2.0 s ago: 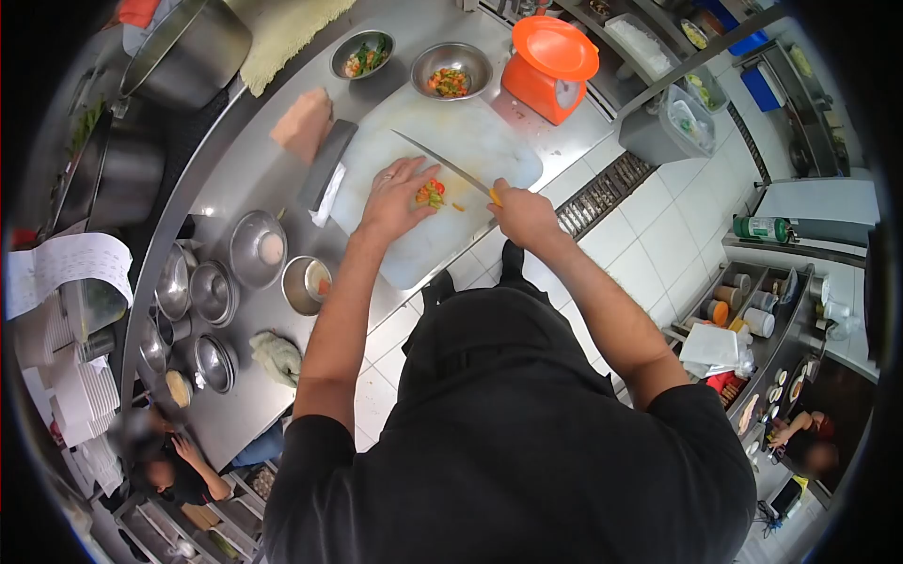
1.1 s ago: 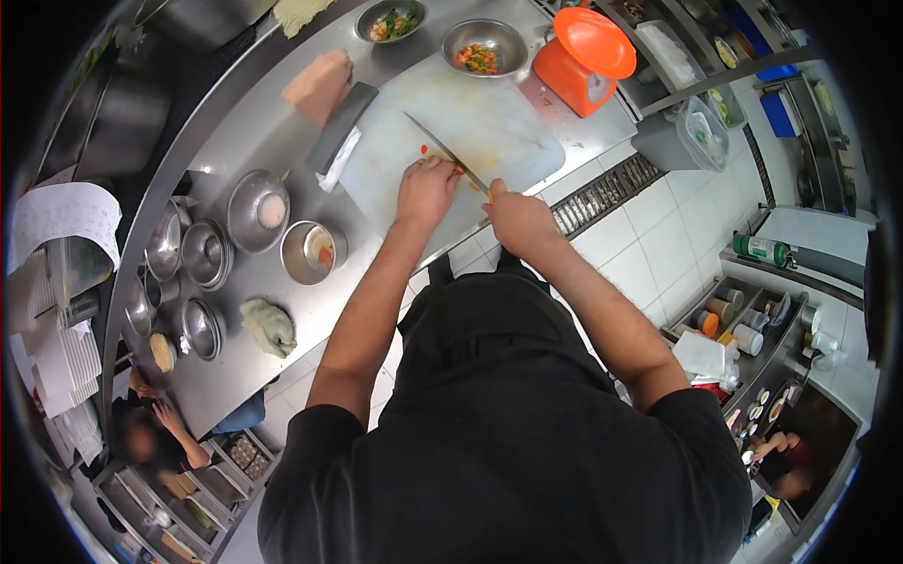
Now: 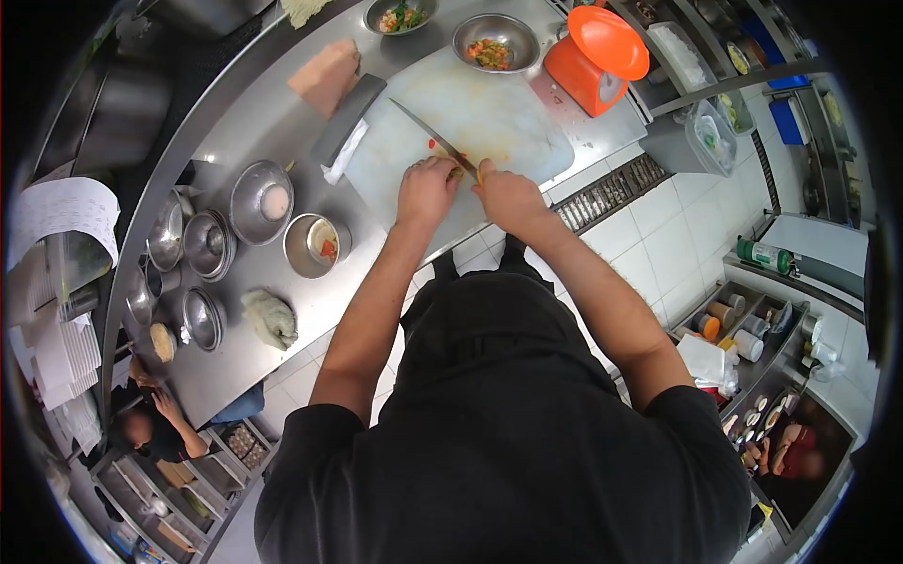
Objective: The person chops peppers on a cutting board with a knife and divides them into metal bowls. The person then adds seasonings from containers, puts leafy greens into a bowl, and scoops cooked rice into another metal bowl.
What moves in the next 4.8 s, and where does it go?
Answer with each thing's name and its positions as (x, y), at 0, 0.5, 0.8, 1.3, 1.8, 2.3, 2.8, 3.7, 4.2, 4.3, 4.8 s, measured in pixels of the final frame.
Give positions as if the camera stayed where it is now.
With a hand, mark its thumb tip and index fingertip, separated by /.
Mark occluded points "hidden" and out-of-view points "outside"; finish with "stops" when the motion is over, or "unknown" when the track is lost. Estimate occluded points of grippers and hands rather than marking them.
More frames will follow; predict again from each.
yellow-handled knife: (450, 148) (448, 158) (445, 157) (444, 162) (442, 166) (442, 172) (440, 175) (431, 172) (432, 170) (440, 162) (475, 158)
left hand: (454, 177)/(453, 166) (444, 179)/(446, 171) (444, 177)/(444, 170) (437, 182)/(438, 174) (435, 188)/(437, 178) (437, 187)/(439, 180) (436, 189)/(437, 182) (431, 202)/(435, 192) (435, 197)/(436, 195) (437, 196)/(435, 193) (420, 157)/(421, 137)
right hand: (479, 190)/(491, 180) (479, 205)/(491, 197) (477, 202)/(489, 193) (474, 207)/(488, 198) (470, 212)/(486, 201) (469, 218)/(485, 209) (465, 220)/(481, 209) (455, 217)/(472, 205) (456, 215)/(472, 203) (465, 210)/(483, 199) (498, 207)/(517, 199)

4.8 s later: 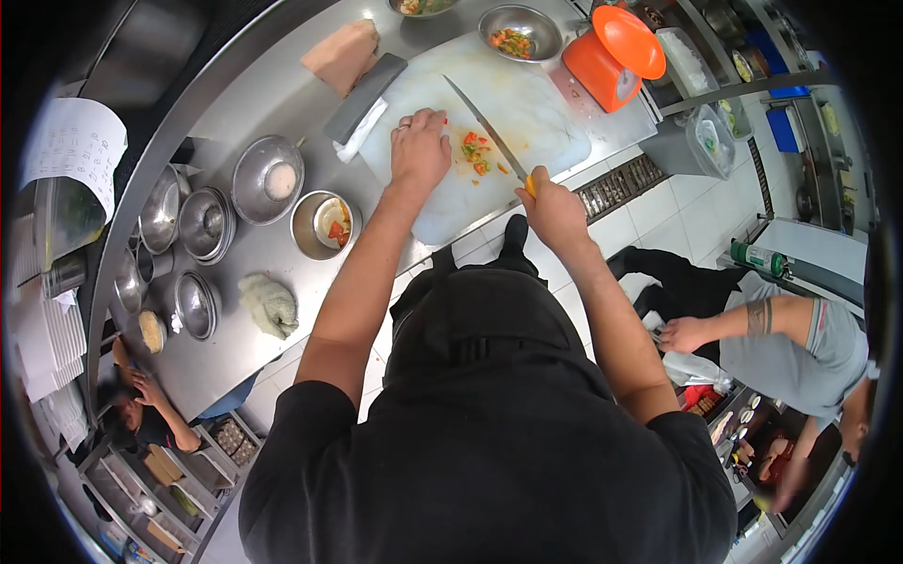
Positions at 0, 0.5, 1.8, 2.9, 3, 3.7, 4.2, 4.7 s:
yellow-handled knife: (499, 142) (501, 145) (484, 170) (511, 137) (509, 137) (511, 138) (508, 143) (492, 166)
chopped peppers: (476, 151) (479, 157) (500, 167) (497, 155) (498, 157) (488, 153) (465, 154) (467, 158)
left hand: (442, 137)/(444, 118) (473, 170)/(479, 150) (514, 178)/(515, 120) (500, 158)/(505, 147) (500, 160)/(505, 152) (502, 157)/(500, 156) (494, 145)/(489, 130) (521, 164)/(534, 112)

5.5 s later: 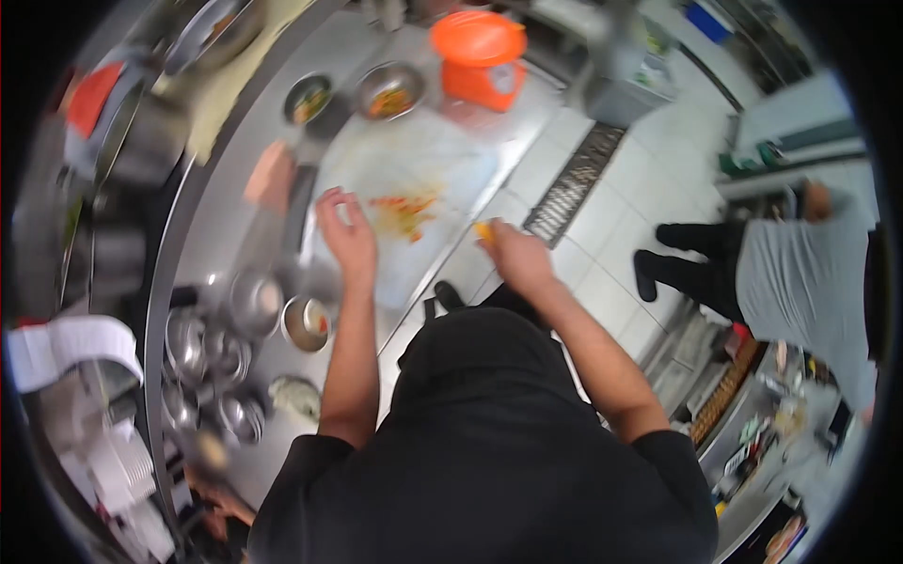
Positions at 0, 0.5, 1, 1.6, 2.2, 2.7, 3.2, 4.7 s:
yellow-handled knife: (466, 214) (463, 230) (416, 240) (399, 216) (463, 130) (499, 150) (414, 149) (341, 238)
chopped peppers: (405, 214) (414, 216) (398, 222) (382, 199) (397, 104) hidden hidden hidden
small steel bowl: (391, 92) (391, 92) (391, 92) (391, 92) (391, 92) (360, 109) (319, 381) (292, 448)
left hand: (350, 199)/(344, 196) (390, 203)/(382, 187) (409, 199)/(391, 178) (372, 165)/(373, 158) (380, 64)/(375, 63) (341, 125)/(332, 133) (331, 415)/(329, 407) (299, 468)/(310, 467)
right hand: (481, 242)/(495, 233) (482, 264)/(493, 273) (431, 268)/(444, 271) (412, 243)/(428, 244) (491, 153)/(502, 160) (542, 162)/(547, 153) (467, 159)/(458, 139) (283, 423)/(269, 409)

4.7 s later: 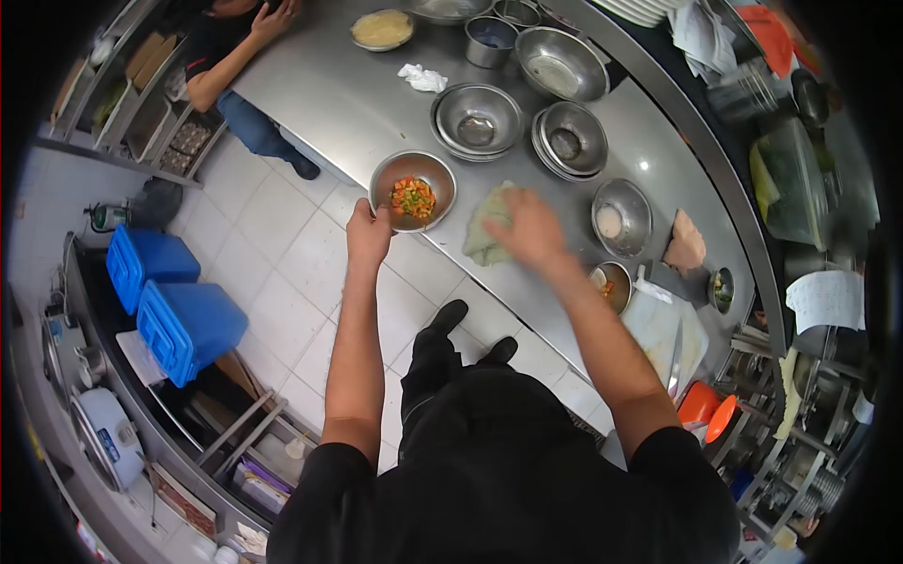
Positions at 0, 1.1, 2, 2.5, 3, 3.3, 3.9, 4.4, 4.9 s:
small steel bowl: (477, 118) (478, 120) (569, 151) (454, 90) (346, 243) (382, 258) (441, 261) stops
pale green cloth: (490, 226) (554, 185) (539, 115) (517, 206) (529, 191) stops
left hand: (384, 202)/(381, 217) (452, 112)/(435, 105) (528, 117)/(513, 117) (416, 90)/(403, 91) (323, 265)/(328, 266) (353, 276)/(355, 284) (406, 272)/(405, 284) (410, 275)/(409, 285) (403, 273)/(400, 286)
right hand: (493, 222)/(509, 199) (578, 204)/(596, 175) (559, 155)/(547, 115) (541, 208)/(531, 193) (435, 206)/(422, 178) (429, 198)/(415, 190) (439, 238)/(430, 226) (427, 198)/(421, 182) (437, 191)/(428, 185)

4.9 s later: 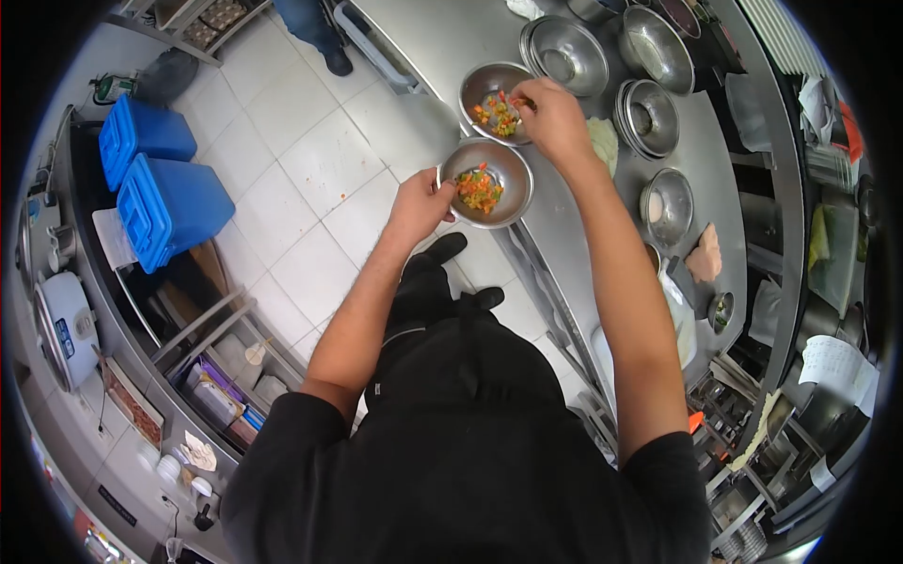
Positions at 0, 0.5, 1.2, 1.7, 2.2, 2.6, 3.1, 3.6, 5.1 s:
small steel bowl: (499, 103) (499, 103) (571, 148) (660, 485) (674, 539) (703, 525) (703, 528) hidden hidden
small steel bowl: (485, 182) (484, 187) (478, 220) (675, 389) (663, 480) (674, 470) (707, 466) (731, 448) (762, 441)
left hand: (451, 183)/(441, 196) (453, 184)/(450, 189) (451, 216)/(454, 216) (685, 388)/(686, 379) (669, 477)/(667, 475) (679, 464)/(676, 464) (711, 463)/(707, 462) (736, 444)/(732, 443) (771, 433)/(767, 432)
right hand: (523, 109)/(514, 100) (525, 168)/(519, 153) (592, 178)/(583, 174) (641, 490)/(642, 482) (661, 537)/(662, 531) (698, 525)/(697, 520) (744, 498)/(742, 495) (764, 454)/(765, 451) (763, 447)/(763, 445)

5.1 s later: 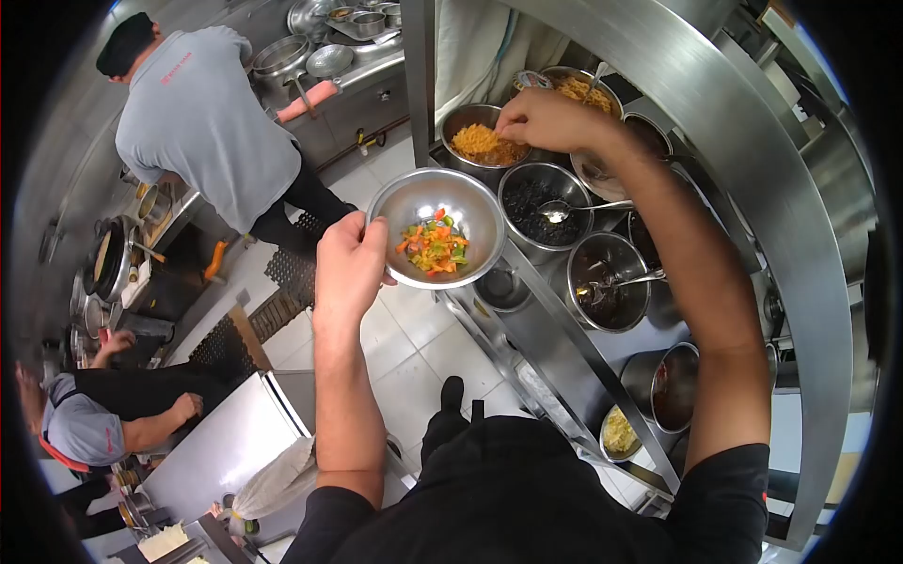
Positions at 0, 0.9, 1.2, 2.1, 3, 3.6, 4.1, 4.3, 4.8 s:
small steel bowl: (436, 228) (427, 222) (429, 225) (430, 225) (411, 231) (489, 181) (518, 170) (519, 172) (538, 172)
metal spoon: (499, 142) (476, 156) (491, 147) (476, 155) (501, 141) hidden hidden hidden hidden
small seasoning spoon: hidden hidden hidden hidden (604, 178) (600, 171) (603, 175) (605, 177) (619, 142)
left hand: (379, 219)/(380, 247) (372, 220)/(371, 245) (372, 221)/(373, 245) (376, 222)/(373, 246) (351, 223)/(359, 247) (427, 156)/(425, 180) (468, 143)/(455, 169) (470, 144)/(455, 168) (492, 144)/(477, 168)
right hand: (505, 135)/(503, 133) (484, 156)/(482, 154) (498, 141)/(494, 138) (479, 163)/(481, 160) (588, 134)/(594, 133) (620, 173)/(617, 170) (619, 177)/(614, 173) (614, 183)/(613, 179) (641, 151)/(636, 149)

